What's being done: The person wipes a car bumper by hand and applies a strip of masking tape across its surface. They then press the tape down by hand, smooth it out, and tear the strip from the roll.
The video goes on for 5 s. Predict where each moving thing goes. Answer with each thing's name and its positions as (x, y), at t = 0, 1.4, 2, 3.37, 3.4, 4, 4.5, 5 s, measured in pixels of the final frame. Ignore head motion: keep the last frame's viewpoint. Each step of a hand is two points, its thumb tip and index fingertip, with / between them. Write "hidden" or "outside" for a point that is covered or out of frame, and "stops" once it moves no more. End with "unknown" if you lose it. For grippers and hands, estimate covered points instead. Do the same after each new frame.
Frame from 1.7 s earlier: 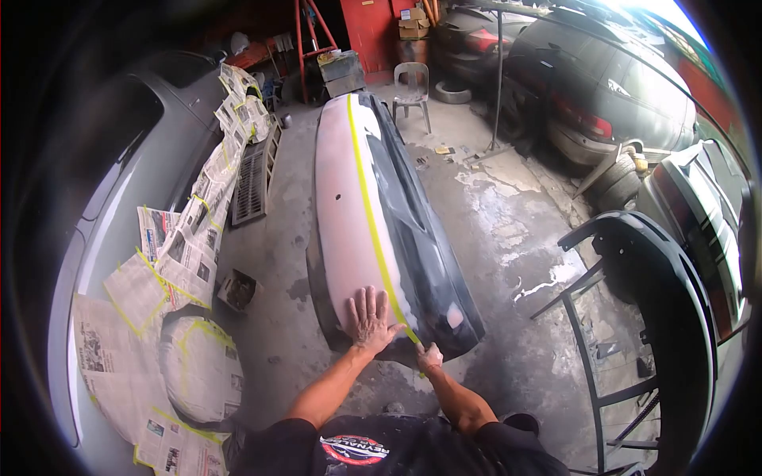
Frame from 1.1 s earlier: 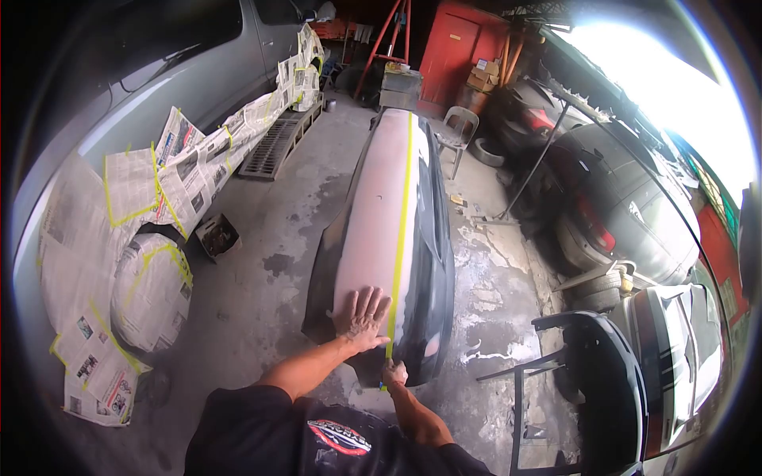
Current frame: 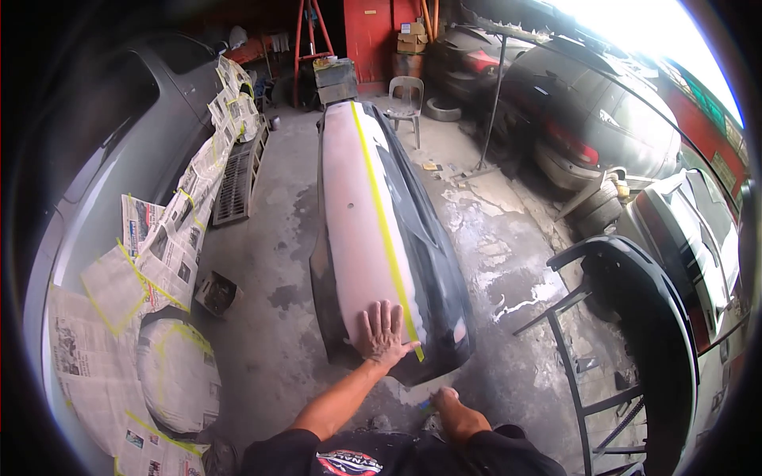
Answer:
roll of yellow-green masking tape: (426, 405) (557, 364) (533, 373) hidden hidden (533, 290) (480, 202) (436, 145)
left hand: (417, 342)/(396, 304) (427, 306)/(398, 300) (382, 232)/(361, 217) (403, 288)/(351, 282) (402, 289)/(350, 286) (430, 240)/(399, 252) (401, 155)/(376, 158) (375, 119)/(358, 120)
right hand: (431, 377)/(426, 381) (550, 366)/(552, 360) (528, 366)/(532, 368) (515, 377)/(511, 377) (519, 372)/(515, 372) (523, 280)/(516, 281) (528, 249)/(527, 251) (494, 188)/(496, 189)

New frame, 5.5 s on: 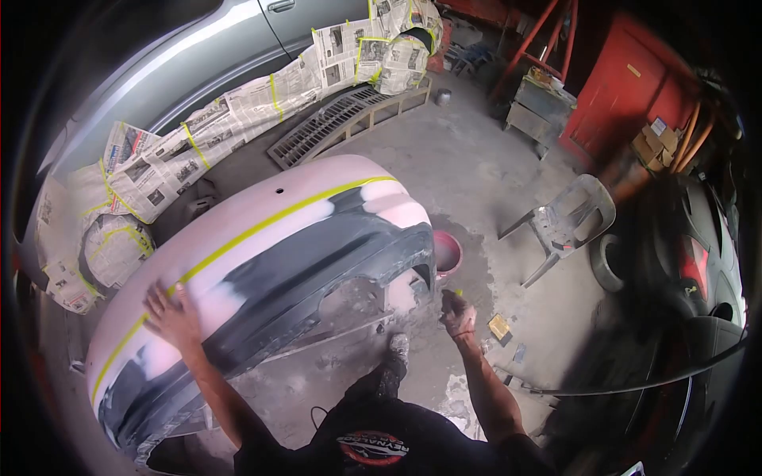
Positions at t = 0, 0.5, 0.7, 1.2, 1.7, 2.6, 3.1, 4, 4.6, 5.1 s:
roll of yellow-green masking tape: (456, 296) (466, 228) (439, 202) (417, 204) (406, 211) hidden hidden hidden hidden (361, 144)
long strip of yellow-green masking tape: (214, 256) (214, 256) (214, 256) (214, 256) (214, 256) (214, 256) (214, 256) (284, 243) (291, 246) (303, 238)
left hand: (177, 289)/(152, 285) (194, 271)/(172, 272) (249, 240)/(223, 239) (340, 209)/(317, 207) (349, 197)/(326, 197) (431, 228)/(429, 234) (415, 212)/(414, 219) (408, 219)/(405, 218) (402, 221)/(399, 218) (423, 217)/(414, 222)
right hand: (445, 301)/(443, 295) (449, 228)/(447, 229) (428, 207)/(424, 208) (414, 212)/(408, 211) (403, 222)/(401, 215) (403, 165)/(401, 166) (420, 140)/(417, 143) (365, 148)/(364, 150) (362, 142)/(360, 143) (362, 151)/(360, 154)

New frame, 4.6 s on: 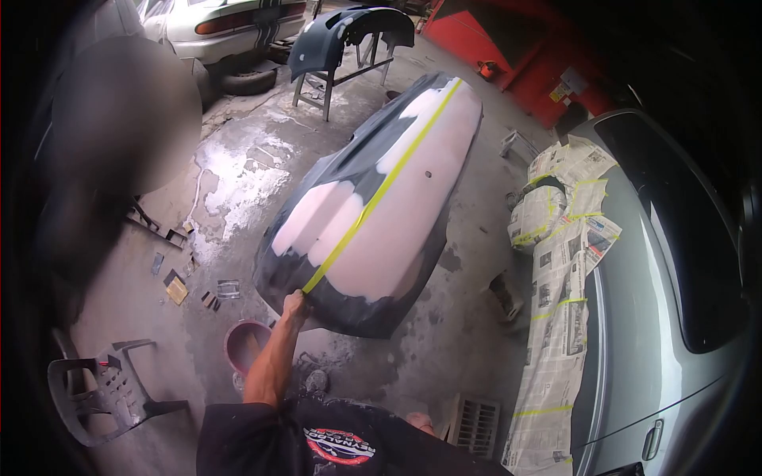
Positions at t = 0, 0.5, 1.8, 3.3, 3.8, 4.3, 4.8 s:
roll of yellow-green masking tape: hidden (406, 407) (325, 343) (333, 300) (643, 10) hidden hidden
long strip of yellow-green masking tape: (394, 174) (389, 181) (383, 176) (384, 170) (440, 121) (475, 77) (489, 54)
left hand: (304, 291)/(309, 297) (282, 297)/(291, 303) (279, 328)/(290, 335) (213, 313)/(259, 336) (225, 306)/(236, 293) (222, 310)/(232, 297) (216, 300)/(226, 288)
right hand: (406, 416)/(408, 417) (398, 396)/(398, 395) (290, 344)/(283, 323) (300, 303)/(287, 281) (546, 0)/outside unknown

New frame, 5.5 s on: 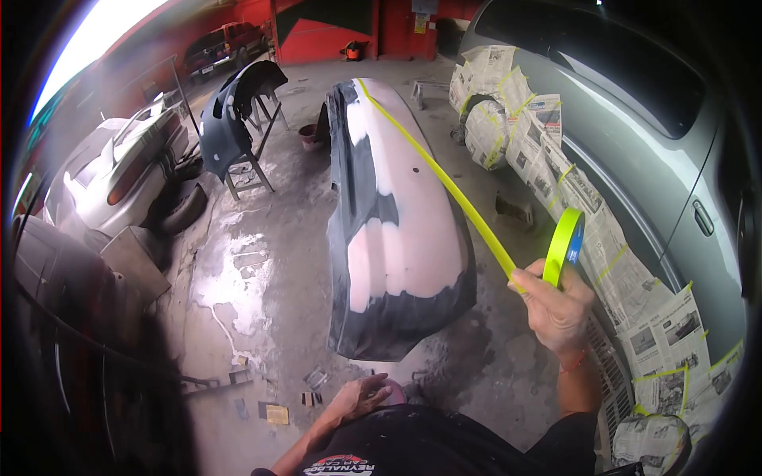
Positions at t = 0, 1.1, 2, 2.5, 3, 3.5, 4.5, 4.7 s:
roll of yellow-green masking tape: (564, 248) (487, 324) (459, 335) (452, 335) (447, 335) (436, 333) (422, 325) (420, 323)
long strip of yellow-green masking tape: (431, 164) (410, 192) (401, 194) (400, 206) (400, 212) (398, 206) (398, 199) (398, 198)
left hand: (390, 389)/(383, 377) (399, 401)/(394, 389) (395, 400)/(392, 387) (394, 400)/(389, 388) (392, 399)/(387, 389) (390, 396)/(385, 385) (383, 384)/(380, 375) (382, 381)/(379, 372)
right hand: (521, 284)/(516, 273) (459, 349)/(453, 342) (436, 356)/(432, 350) (431, 356)/(427, 348) (426, 356)/(423, 350) (419, 354)/(415, 346) (406, 343)/(403, 336) (404, 339)/(401, 332)

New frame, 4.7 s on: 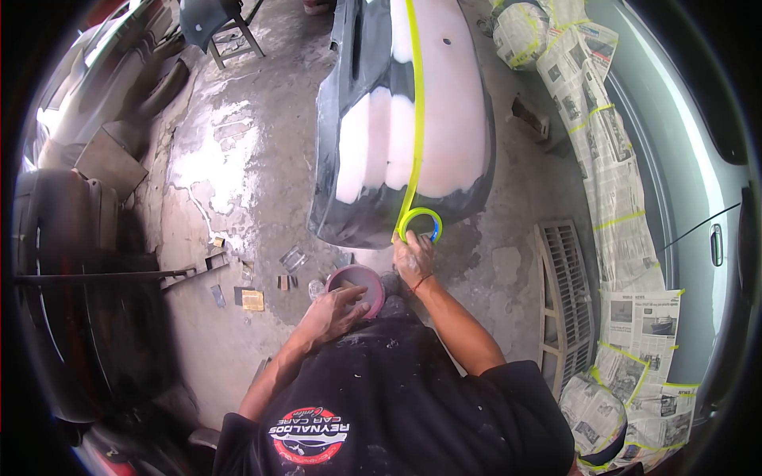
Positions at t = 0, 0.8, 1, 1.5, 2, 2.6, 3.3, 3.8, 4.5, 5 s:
roll of yellow-green masking tape: (419, 227) (419, 221) (417, 221) (417, 220) (417, 218) (419, 219) (421, 220) (420, 220) (425, 234) (443, 252)
long strip of yellow-green masking tape: (418, 69) (411, 51) (408, 51) (408, 47) stops
left hand: (367, 306)/(363, 290) (371, 292)/(366, 275) (377, 290)/(369, 272) (397, 287)/(388, 269) (403, 286)/(393, 267) (397, 282)/(388, 263) (394, 283)/(386, 265) (394, 286)/(386, 268) (390, 285)/(382, 269) (395, 279)/(389, 264)
right hand: (397, 244)/(394, 234) (393, 231)/(392, 222) (392, 229)/(392, 224) (395, 231)/(392, 226) (393, 230)/(391, 224) (393, 233)/(391, 221) (392, 231)/(390, 221) (391, 230)/(392, 222) (396, 245)/(398, 245) (421, 292)/(426, 297)

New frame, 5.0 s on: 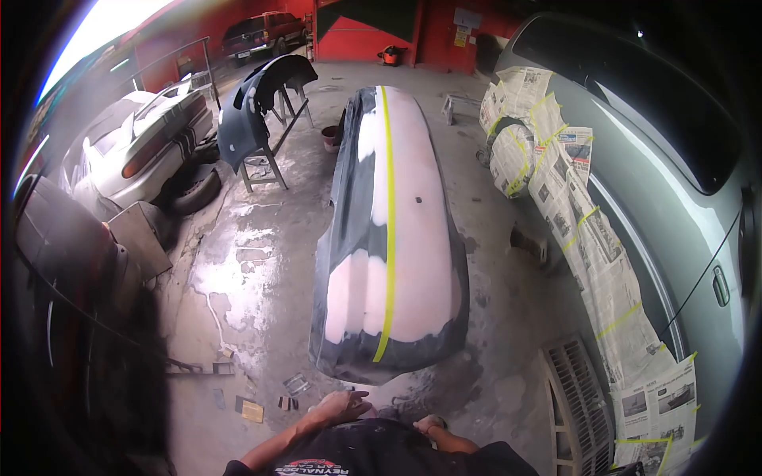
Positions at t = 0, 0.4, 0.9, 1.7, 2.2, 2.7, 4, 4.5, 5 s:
roll of yellow-green masking tape: (428, 386) (442, 396) (458, 407) (476, 390) (468, 287) (467, 291) (467, 285) (467, 288) (469, 291)
left hand: (369, 406)/(366, 394) (360, 418)/(358, 412) (402, 335)/(393, 309) (433, 264)/(402, 234) (407, 349)/(392, 315) (382, 301)/(372, 278) (394, 176)/(387, 161) (394, 151)/(388, 139) (397, 229)/(392, 207)
right hand: (411, 423)/(416, 427) (407, 406)/(410, 409) (436, 406)/(439, 409) (454, 385)/(454, 391) (435, 286)/(447, 271) (432, 284)/(444, 271) (433, 276)/(445, 263) (432, 283)/(446, 271) (436, 284)/(448, 272)

